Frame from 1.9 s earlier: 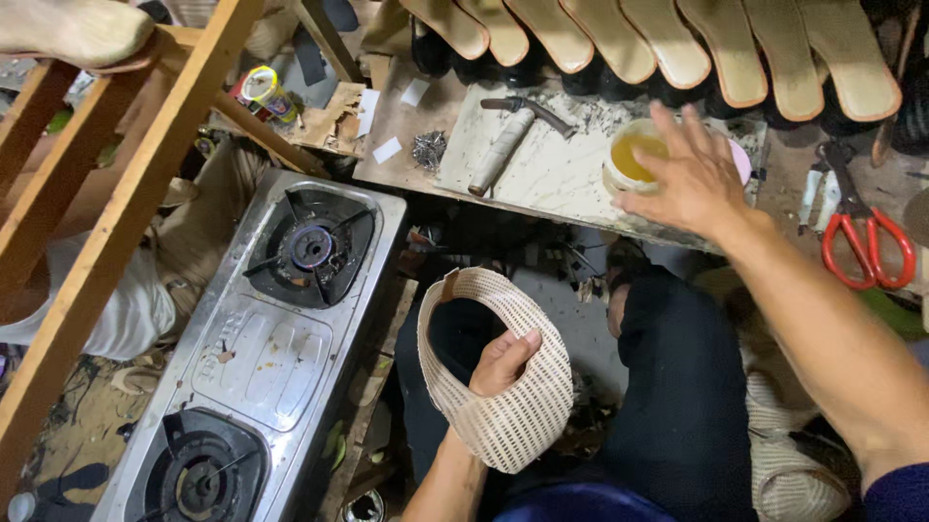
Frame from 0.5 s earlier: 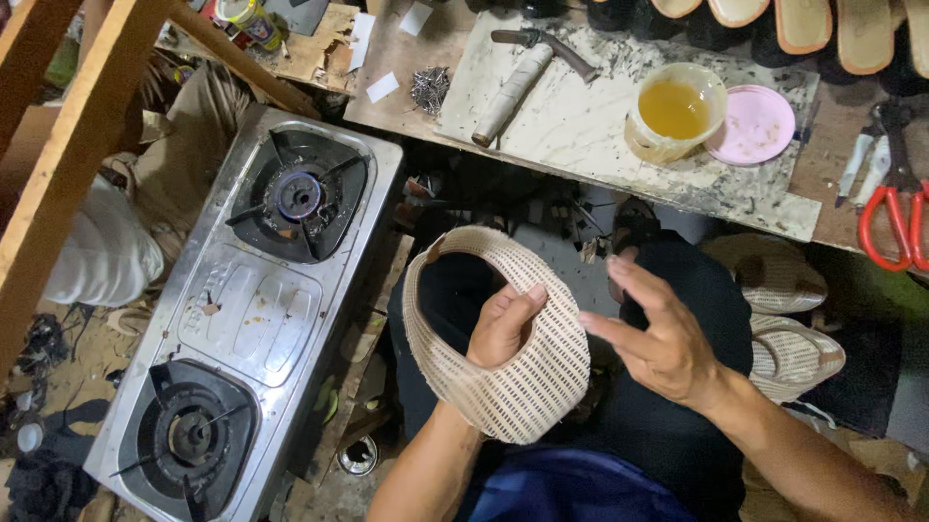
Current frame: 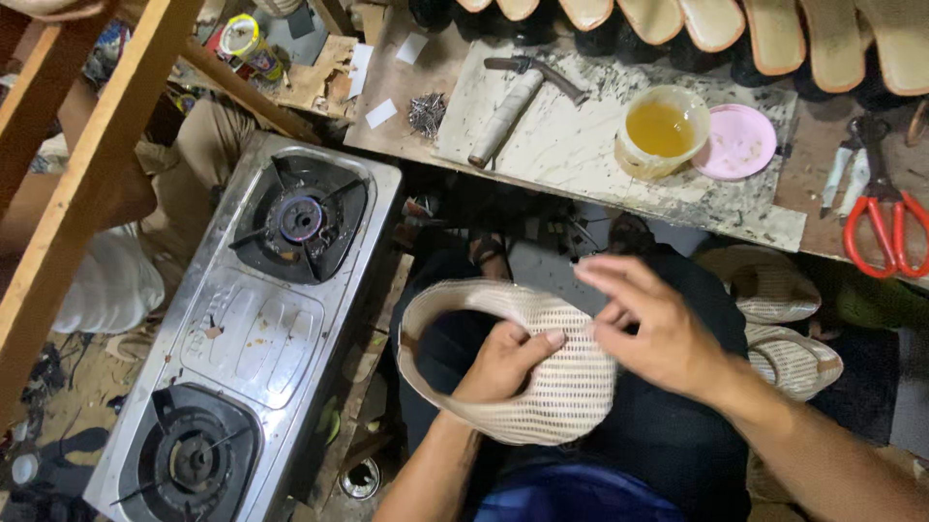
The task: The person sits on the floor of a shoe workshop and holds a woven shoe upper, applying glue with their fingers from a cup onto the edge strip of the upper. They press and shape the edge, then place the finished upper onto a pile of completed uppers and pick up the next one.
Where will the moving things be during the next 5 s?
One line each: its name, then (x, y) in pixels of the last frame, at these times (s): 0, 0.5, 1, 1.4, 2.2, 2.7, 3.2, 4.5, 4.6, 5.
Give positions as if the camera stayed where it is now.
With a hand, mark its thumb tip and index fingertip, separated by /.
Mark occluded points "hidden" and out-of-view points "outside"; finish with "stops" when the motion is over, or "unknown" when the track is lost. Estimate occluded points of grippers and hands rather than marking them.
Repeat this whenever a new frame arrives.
cream woven shoe upper with tan tab: (549, 380) (530, 390) (552, 393) (552, 401) (545, 411) (527, 410) (538, 375) (552, 386) stops
left hand: (552, 329)/(570, 328) (532, 333)/(555, 340) (558, 340)/(579, 347) (554, 339)/(571, 346) (557, 357)/(575, 353) (545, 330)/(554, 324) (521, 311)/(535, 311) (542, 332)/(559, 314) (536, 334)/(543, 313) (533, 324)/(551, 303)
right hand: (595, 335)/(586, 280) (642, 166)/(660, 141) (623, 332)/(586, 314) (620, 331)/(601, 300) (619, 339)/(585, 315) (590, 348)/(591, 278) (622, 178)/(640, 140) (610, 295)/(581, 275) (612, 307)/(584, 282) (625, 312)/(586, 290)

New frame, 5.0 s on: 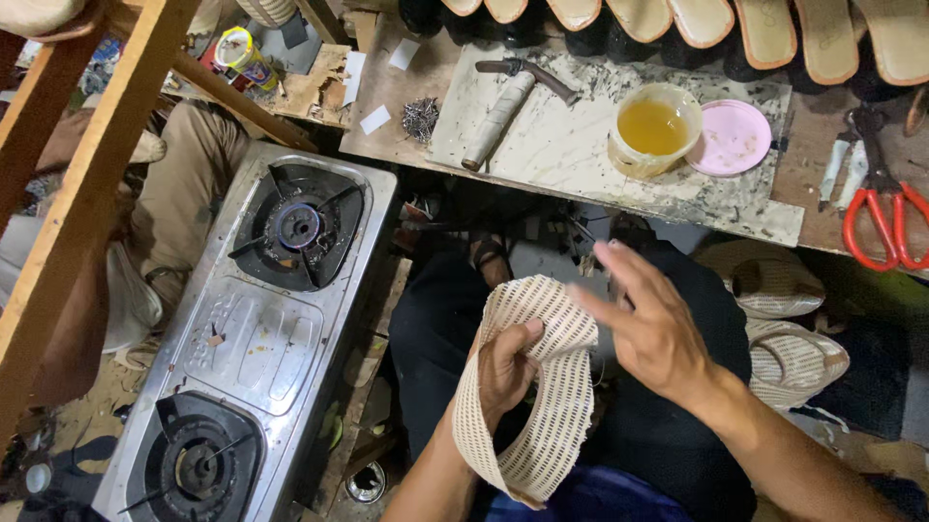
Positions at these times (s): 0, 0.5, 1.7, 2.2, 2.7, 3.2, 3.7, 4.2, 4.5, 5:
cream woven shoe upper with tan tab: (552, 381) (553, 374) (556, 376) (557, 378) (557, 367) (539, 362) (555, 377) (542, 360) (524, 345) (512, 341)
left hand: (528, 326)/(546, 304) (545, 320)/(561, 314) (541, 329)/(555, 316) (541, 325)/(553, 310) (554, 326)/(560, 323) (533, 326)/(541, 313) (560, 334)/(567, 325) (537, 315)/(547, 299) (557, 328)/(562, 320) (531, 320)/(542, 333)
right hand: (620, 311)/(579, 290) (592, 279)/(593, 229) (614, 301)/(590, 279) (617, 320)/(586, 293) (610, 259)/(615, 216) (639, 168)/(663, 171) (599, 323)/(575, 297) (606, 334)/(576, 324) (588, 321)/(579, 264) (634, 169)/(650, 140)

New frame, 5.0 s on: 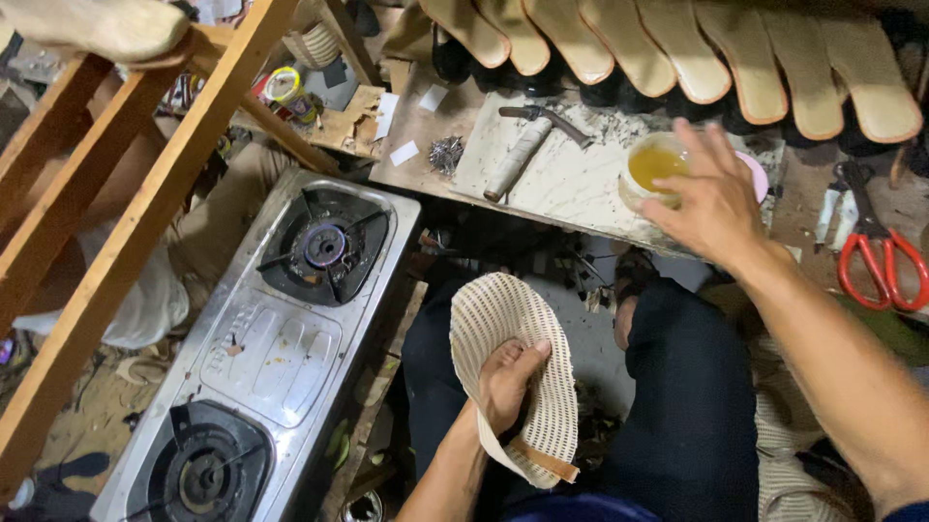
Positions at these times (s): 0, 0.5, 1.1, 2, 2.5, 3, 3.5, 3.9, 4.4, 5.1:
cream woven shoe upper with tan tab: (525, 362) (541, 364) (536, 365) (534, 355) (535, 347) (509, 398) (493, 387) (533, 344) (533, 354) (510, 358)
left hand: (544, 342)/(554, 356) (571, 350)/(585, 358) (560, 337)/(573, 340) (540, 343)/(551, 349) (559, 334)/(568, 322) (564, 344)/(572, 337) (540, 342)/(552, 335) (555, 338)/(560, 320) (561, 329)/(564, 319) (549, 324)/(561, 320)
right hand: (643, 206)/(658, 182) (605, 355)/(585, 325) (618, 367)/(587, 355) (644, 227)/(657, 215) (605, 367)/(578, 342) (585, 355)/(589, 281) (636, 214)/(655, 179) (617, 351)/(595, 322) (610, 374)/(585, 370) (624, 395)/(608, 395)

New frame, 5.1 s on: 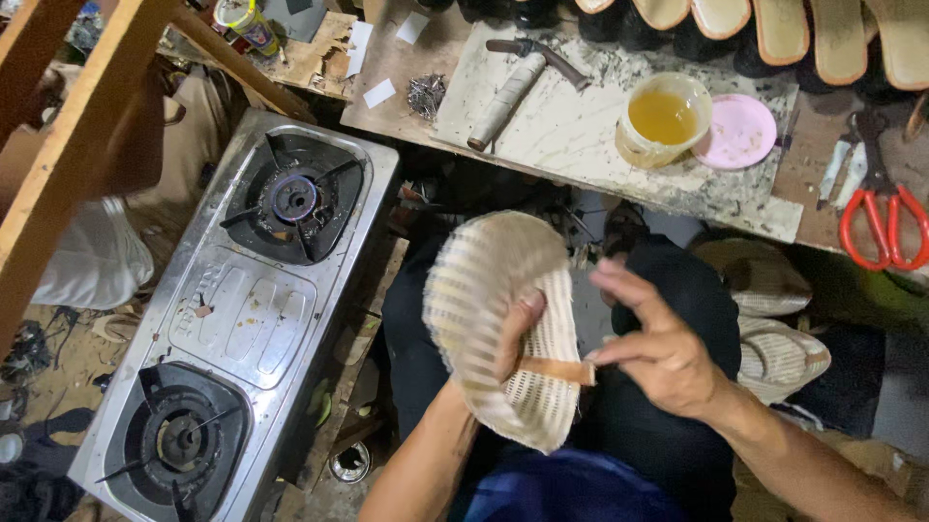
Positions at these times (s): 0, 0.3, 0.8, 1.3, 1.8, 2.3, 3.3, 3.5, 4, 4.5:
cream woven shoe upper with tan tab: (493, 322) (463, 329) (837, 375) outside outside outside outside outside hidden hidden
nested stack of woven shoe uppers: hidden hidden hidden outside outside outside outside outside (495, 85) (486, 82)
left hand: (535, 287)/(547, 282) (537, 311)/(556, 319) (588, 374)/(594, 359) (542, 337)/(545, 336) (541, 351)/(542, 348) (544, 358)/(543, 352) (567, 379)/(562, 370) (568, 365)/(565, 356) (552, 364)/(553, 350) (486, 289)/(534, 284)
right hand: (611, 360)/(594, 361) (577, 408)/(607, 325) (876, 470)/outside outside outside outside outside outside (548, 188)/(516, 115) (595, 275)/(618, 225)

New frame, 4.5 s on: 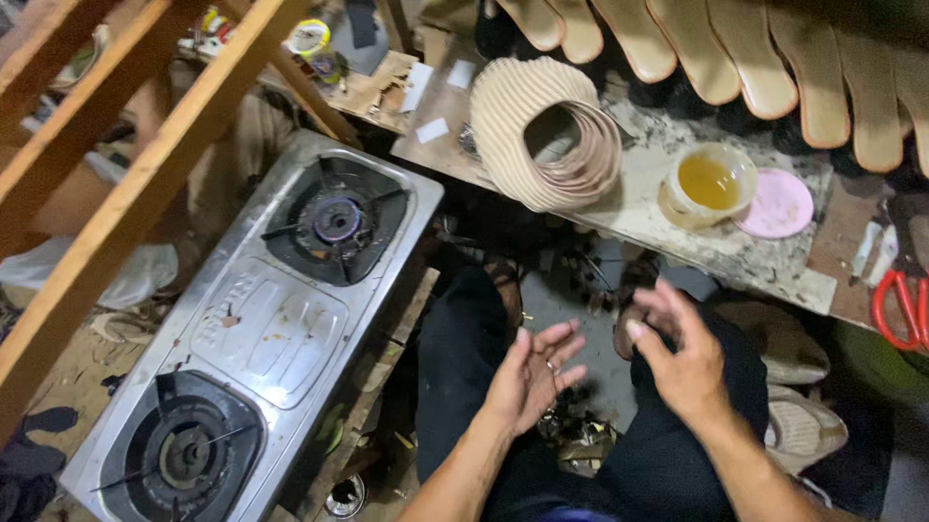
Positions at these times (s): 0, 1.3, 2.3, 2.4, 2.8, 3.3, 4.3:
left hand: (523, 331)/(571, 332) (594, 406)/(661, 393) (654, 494)/(671, 485) (651, 473)/(654, 472) (554, 323)/(595, 329) (670, 498)/(677, 424) (540, 335)/(581, 284)
right hand: (636, 329)/(661, 283) (635, 437)/(628, 396) (648, 484)/(675, 381) (640, 472)/(671, 369) (661, 374)/(696, 322) (674, 367)/(660, 312) (730, 332)/(698, 287)

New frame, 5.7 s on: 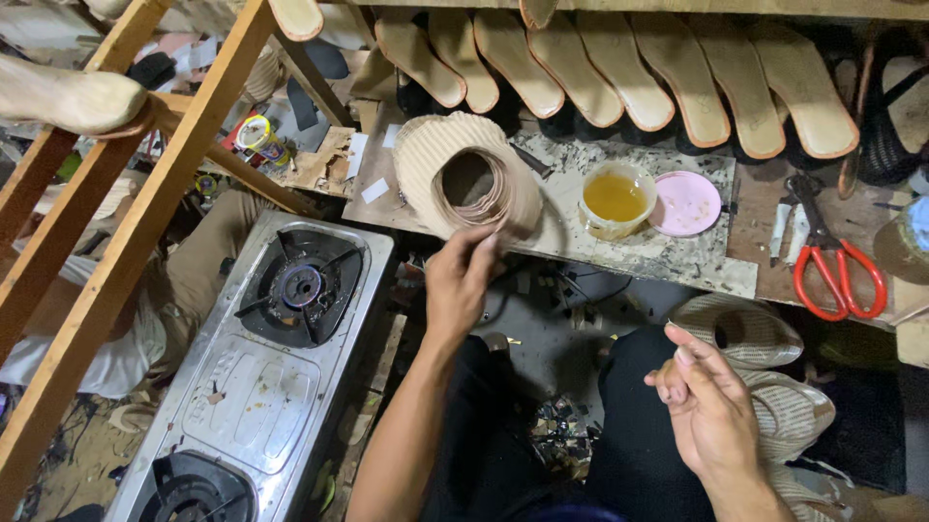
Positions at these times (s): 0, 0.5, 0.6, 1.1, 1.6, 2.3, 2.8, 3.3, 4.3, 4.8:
cream woven shoe upper with tan tab: hidden (404, 356) (428, 360) (423, 453) (482, 448) (491, 440) (473, 441) (502, 407) (526, 404) (494, 415)
left hand: (491, 243)/(494, 231) (463, 364)/(434, 350) (470, 369)/(431, 338) (480, 372)/(479, 374) (528, 359)/(541, 371) (533, 355)/(550, 367) (489, 377)/(499, 358) (485, 361)/(504, 353) (509, 343)/(523, 329) (476, 345)/(486, 327)
right hand: (686, 357)/(667, 332) (632, 269)/(641, 235) (604, 246)/(623, 206) (617, 247)/(641, 242) (585, 397)/(557, 370) (590, 382)/(556, 374) (609, 270)/(606, 242) (603, 251)/(620, 249) (576, 385)/(550, 381) (588, 236)/(602, 194)

